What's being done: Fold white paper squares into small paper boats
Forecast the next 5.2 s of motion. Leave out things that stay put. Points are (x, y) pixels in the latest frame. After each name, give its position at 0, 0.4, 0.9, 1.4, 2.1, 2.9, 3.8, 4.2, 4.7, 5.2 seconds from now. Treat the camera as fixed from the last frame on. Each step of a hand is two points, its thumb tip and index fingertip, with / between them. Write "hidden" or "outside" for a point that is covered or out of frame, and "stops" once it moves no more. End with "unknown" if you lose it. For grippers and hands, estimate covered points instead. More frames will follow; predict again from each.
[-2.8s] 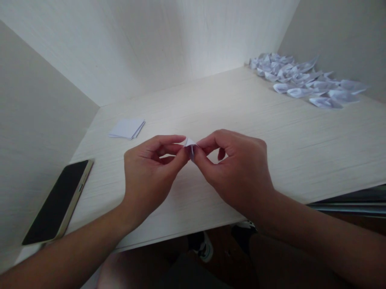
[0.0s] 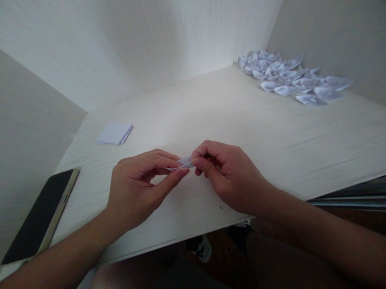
small white paper boat: (184, 164) (185, 166) (185, 164) (181, 162) (177, 171) (178, 183) (179, 186) (180, 184) (179, 188) (182, 184)
left hand: (185, 170)/(185, 170) (186, 171)/(185, 171) (189, 173)/(185, 157) (187, 169)/(184, 155) (176, 173)/(185, 162) (176, 181)/(181, 176) (177, 190)/(179, 180) (179, 188)/(179, 183) (182, 194)/(182, 193) (174, 189)/(185, 180)
right hand: (194, 160)/(194, 169) (194, 162)/(194, 171) (190, 157)/(196, 168) (185, 159)/(190, 172) (183, 172)/(183, 181) (187, 188)/(178, 194) (192, 192)/(187, 205) (190, 188)/(184, 194) (189, 187)/(184, 198) (191, 185)/(185, 192)

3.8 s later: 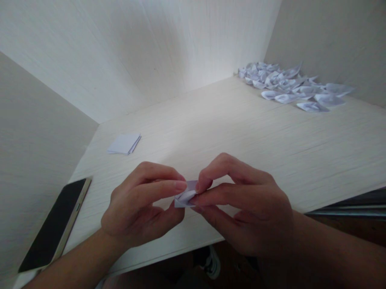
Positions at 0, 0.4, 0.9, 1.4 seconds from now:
left hand: (185, 199)/(188, 189) (187, 197)/(187, 192) (191, 203)/(191, 202) (182, 198)/(193, 189)
right hand: (200, 201)/(196, 213) (197, 197)/(193, 203) (197, 195)/(192, 206) (198, 194)/(193, 201)

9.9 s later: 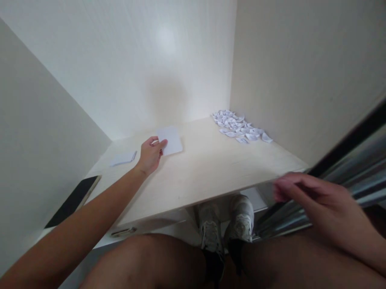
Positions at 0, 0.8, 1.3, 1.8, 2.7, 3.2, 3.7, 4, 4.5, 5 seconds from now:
white paper square: (171, 140) (189, 147) (184, 150) (188, 156) (201, 139) (203, 150) (202, 153) (201, 163) (210, 161) (209, 158)
white paper square: hidden hidden hidden hidden (176, 147) (151, 150) (131, 153) (120, 154) stops
left hand: (169, 139)/(163, 138) (185, 141)/(188, 143) (183, 142)/(193, 142) (180, 136)/(198, 149) (171, 129)/(183, 134) (126, 132)/(124, 130) (150, 137)/(147, 133) (200, 159)/(197, 156) (203, 162)/(201, 161) (201, 167)/(208, 162)

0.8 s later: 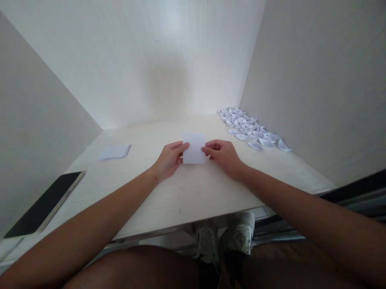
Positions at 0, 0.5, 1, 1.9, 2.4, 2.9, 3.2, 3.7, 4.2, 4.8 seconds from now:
white paper square: (194, 149) (188, 153) (193, 161) (211, 141) (211, 154) (210, 159) (208, 170) (218, 169) (218, 165) (206, 144)
white paper square: hidden hidden hidden (179, 148) (148, 148) (123, 147) (110, 147) stops
left hand: (191, 142)/(192, 144) (187, 143)/(199, 144) (185, 136)/(205, 153) (176, 126)/(189, 133) (118, 122)/(116, 120) (148, 131)/(144, 127) (208, 167)/(203, 160) (210, 169)/(207, 167) (208, 175)/(217, 170) (204, 151)/(203, 154)
right hand: (201, 148)/(204, 147) (202, 156)/(204, 145) (190, 177)/(189, 153) (218, 139)/(220, 145) (221, 149)/(222, 152) (218, 152)/(218, 156) (216, 160)/(215, 164) (223, 151)/(225, 148) (218, 149)/(222, 147) (217, 139)/(219, 138)

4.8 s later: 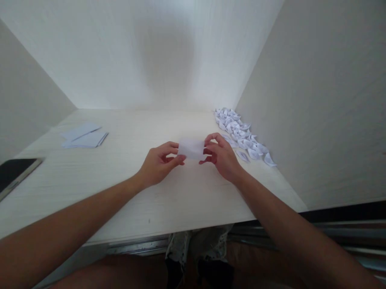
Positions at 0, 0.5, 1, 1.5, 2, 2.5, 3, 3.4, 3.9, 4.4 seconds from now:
white paper square: (191, 149) (185, 149) (182, 155) (183, 157) (183, 158) stops
left hand: (187, 156)/(185, 158) (184, 155)/(180, 151) (183, 156)/(181, 147) (179, 155)/(178, 147) (179, 157)/(178, 148) (180, 158)/(179, 151) (178, 156)/(180, 151) stops
right hand: (204, 145)/(206, 142) (189, 149)/(194, 152) (184, 156)/(191, 145) (190, 153)/(192, 148) (189, 153)/(191, 147) (187, 157)/(188, 151) (188, 155)/(188, 150) (189, 154)/(190, 149) stops

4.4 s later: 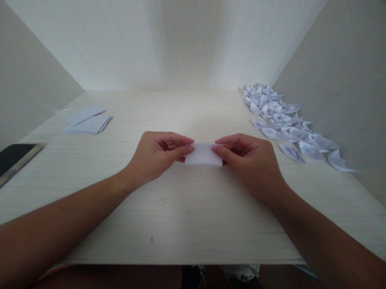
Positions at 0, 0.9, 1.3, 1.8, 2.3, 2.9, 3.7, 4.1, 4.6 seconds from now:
white paper square: (204, 156) (195, 162) (196, 157) (198, 160) (209, 156) (210, 151) (207, 159) (206, 172) (206, 181)
left hand: (194, 148)/(195, 142) (199, 152)/(197, 150) (194, 147)/(191, 143) (195, 151)/(195, 141) (199, 153)/(198, 143) (195, 145)/(192, 139) (195, 150)/(191, 147) (201, 162)/(200, 156) (202, 168)/(203, 156)
right hand: (210, 146)/(213, 144) (203, 159)/(206, 139) (205, 154)/(210, 140) (208, 150)/(209, 143) (216, 140)/(219, 135) (221, 140)/(224, 133) (215, 146)/(216, 152) (205, 160)/(208, 171) (199, 168)/(211, 182)

